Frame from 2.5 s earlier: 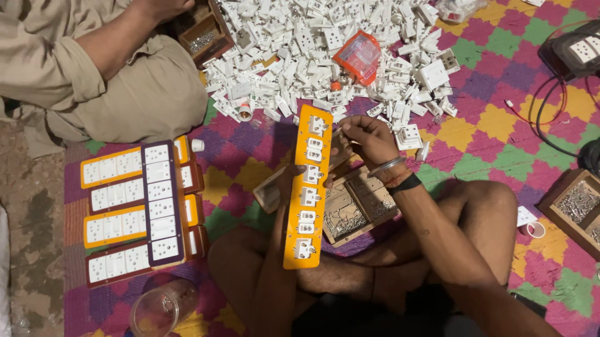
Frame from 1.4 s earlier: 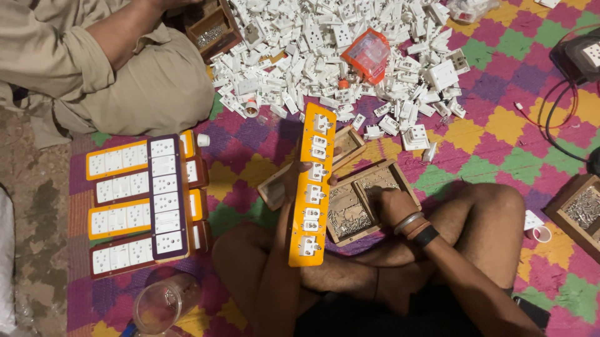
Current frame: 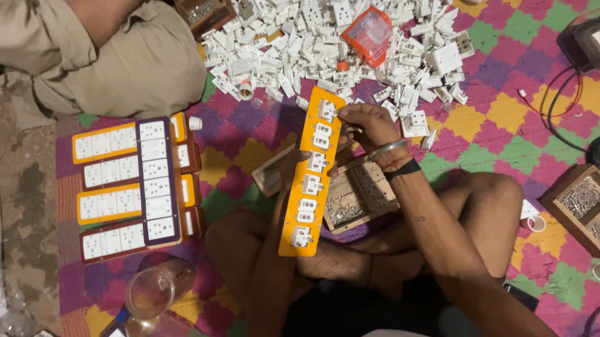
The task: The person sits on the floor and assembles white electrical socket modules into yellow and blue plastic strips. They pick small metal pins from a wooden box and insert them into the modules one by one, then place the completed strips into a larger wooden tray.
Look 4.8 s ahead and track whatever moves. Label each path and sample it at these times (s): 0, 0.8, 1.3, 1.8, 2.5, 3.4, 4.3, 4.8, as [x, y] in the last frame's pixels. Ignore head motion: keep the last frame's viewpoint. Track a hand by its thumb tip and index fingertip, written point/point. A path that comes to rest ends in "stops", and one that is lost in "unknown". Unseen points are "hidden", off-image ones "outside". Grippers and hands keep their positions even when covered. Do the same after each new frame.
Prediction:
left hand: [307, 154]/[336, 137] [295, 154]/[341, 149] [298, 154]/[346, 144] [298, 157]/[347, 149] [303, 156]/[347, 143] stops
right hand: [346, 114]/[341, 113] [334, 118]/[337, 114] [337, 120]/[339, 113] [339, 124]/[340, 117] [345, 124]/[349, 116] [344, 124]/[346, 115] [373, 128]/[361, 110] [376, 195]/[378, 183]

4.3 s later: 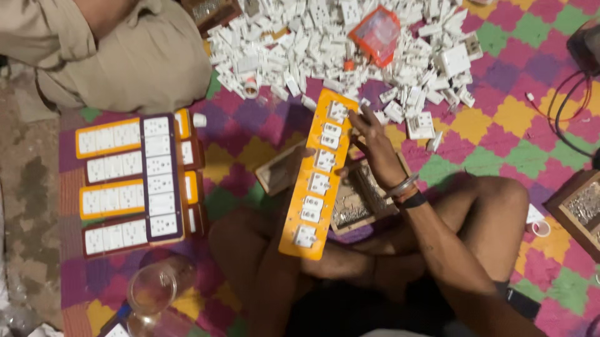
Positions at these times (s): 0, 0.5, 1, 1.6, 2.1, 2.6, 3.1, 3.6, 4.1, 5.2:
yellow socket strip: [319, 174] [313, 173] [317, 174] [321, 175] [322, 175] [323, 175] [324, 177] [324, 176] [318, 157] [305, 146]
long wooden switchboard base: [292, 164] [292, 164] [292, 164] [292, 164] [292, 164] [292, 164] [292, 164] [292, 164] [292, 164] [311, 159]
left hand: [311, 160]/[352, 144] [308, 155]/[352, 140] [315, 154]/[354, 141] [321, 155]/[348, 140] [322, 156]/[346, 137] [327, 154]/[346, 138] [328, 158]/[339, 130] [332, 157]/[342, 129] [336, 146]/[328, 98] [306, 163]/[298, 130]
right hand: [379, 128]/[367, 110] [379, 196]/[381, 183] [379, 188]/[381, 184] [344, 109]/[345, 106] [342, 109]/[343, 106] [346, 101]/[356, 97] [346, 105]/[359, 98] [350, 105]/[360, 98] [369, 105]/[378, 102] [388, 162]/[390, 163]

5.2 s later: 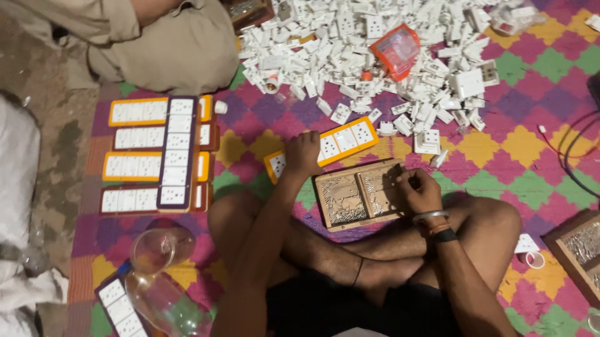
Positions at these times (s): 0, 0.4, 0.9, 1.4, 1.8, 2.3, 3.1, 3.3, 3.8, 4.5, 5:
yellow socket strip: [322, 150] [240, 112] [118, 155] [153, 153] stops
long wooden switchboard base: [325, 161] [246, 122] [137, 157] [170, 152] [171, 153] hidden hidden hidden hidden hidden hidden
clear plastic jar: [161, 249] [161, 249] [161, 249] [161, 249] [161, 249] [156, 258] outside outside outside hidden hidden
purple socket board: [122, 311] [122, 311] [122, 311] [122, 311] [122, 311] [122, 311] [122, 311] [122, 311] [122, 311] [73, 293] [103, 157]
left hand: [320, 167]/[317, 134] [254, 134]/[234, 109] [152, 166]/[101, 154] [181, 162]/[144, 149] [179, 170]/[153, 163] [182, 231]/[166, 212] outside outside outside [119, 287]/[82, 309] [138, 167]/[105, 161]
right hand: [400, 177]/[403, 179] [398, 174]/[399, 174] [403, 181]/[406, 177] [412, 186]/[416, 180] [410, 186]/[413, 180] [407, 185]/[411, 179] [394, 192]/[400, 186] [394, 192]/[400, 187] [395, 191]/[400, 185] [395, 192]/[400, 185] [401, 193]/[407, 189]

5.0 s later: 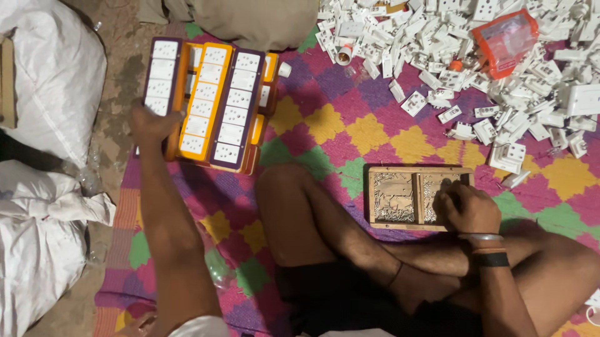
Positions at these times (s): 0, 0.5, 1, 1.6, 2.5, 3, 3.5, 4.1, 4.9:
purple socket board: [159, 95] [173, 98] [171, 98] [181, 109] stops
blue plastic strip: hidden hidden hidden hidden outside outside outside outside [351, 112]
long wooden switchboard base: hidden hidden hidden hidden hidden outside outside outside [347, 124]
left hand: [185, 111]/[156, 99] [188, 115]/[155, 92] [171, 112]/[171, 99] [346, 171]/[350, 148] [532, 246]/[529, 231] [506, 246]/[505, 229] [504, 246]/[504, 229] [571, 220]/[571, 199] [333, 126]/[346, 93]
right hand: [445, 196]/[452, 193] [446, 201]/[453, 197] [429, 196]/[434, 186] [443, 202]/[449, 193] outside outside outside outside [409, 198]/[422, 179]

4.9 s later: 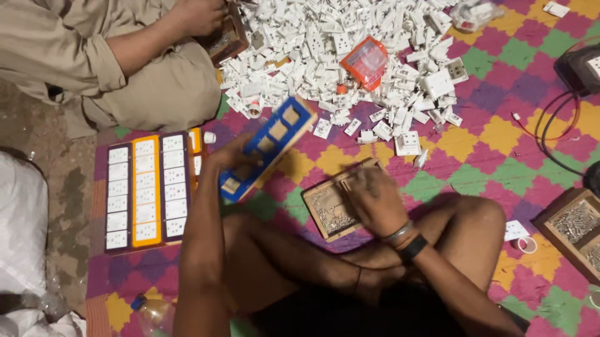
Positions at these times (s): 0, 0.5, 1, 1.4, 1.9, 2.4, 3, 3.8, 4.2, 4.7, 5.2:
blue plastic strip: [265, 150] [276, 162] [280, 156] [299, 144] [353, 164] [290, 106] [303, 113] [258, 98] [275, 96] [337, 124] [325, 130]
long wooden switchboard base: [277, 159] [280, 163] [283, 167] [280, 170] [274, 176] stops
white socket module: hidden hidden hidden hidden hidden hidden hidden hidden hidden [362, 149] [329, 160]
orange plastic pouch: [366, 63] [366, 63] [366, 63] [366, 63] [366, 63] [366, 63] [366, 63] [381, 62] [390, 75] [373, 76] [373, 76]
left hand: [268, 164]/[270, 134] [280, 184]/[273, 145] [285, 179]/[271, 148] [297, 163]/[286, 127] [276, 145]/[295, 144] [209, 128]/[239, 109] [222, 142]/[244, 118] [201, 158]/[229, 130] [225, 145]/[256, 125] [293, 151]/[327, 139] [317, 147]/[339, 136]
right hand: [350, 201]/[351, 181] [379, 181]/[397, 158] [380, 181]/[385, 175] [387, 163]/[390, 153] [412, 142]/[406, 136] [410, 118]/[401, 114] [305, 150]/[314, 140] [342, 63]/[336, 45] [361, 68]/[364, 64] [369, 159]/[370, 143] [338, 184]/[331, 171]

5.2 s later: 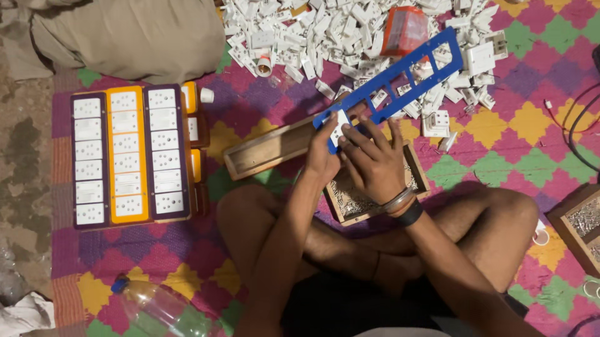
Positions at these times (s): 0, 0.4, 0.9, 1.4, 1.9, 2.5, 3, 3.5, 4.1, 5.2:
blue plastic strip: [388, 90] [382, 79] [380, 87] [385, 87] [383, 82] [384, 82] [379, 80] [362, 85] [380, 89] [388, 91]
white socket module: [339, 129] [330, 122] [332, 123] [338, 124] [336, 124] [338, 124] [333, 121] [325, 121] [336, 121] [338, 122]
left hand: [326, 114]/[349, 103] [320, 106]/[339, 92] [319, 104]/[342, 93] [327, 107]/[344, 93] [324, 108]/[348, 98] [329, 108]/[348, 94] [319, 108]/[341, 99] [312, 104]/[330, 93] [318, 105]/[345, 98] [319, 105]/[336, 89]
right hand: [350, 157]/[344, 142] [345, 210]/[339, 188] [351, 195]/[349, 190] [346, 140]/[347, 135] [347, 137]/[347, 133] [350, 137]/[351, 133] [346, 139]/[357, 142] [347, 203]/[341, 196] [365, 147]/[361, 147] [394, 113]/[393, 120]

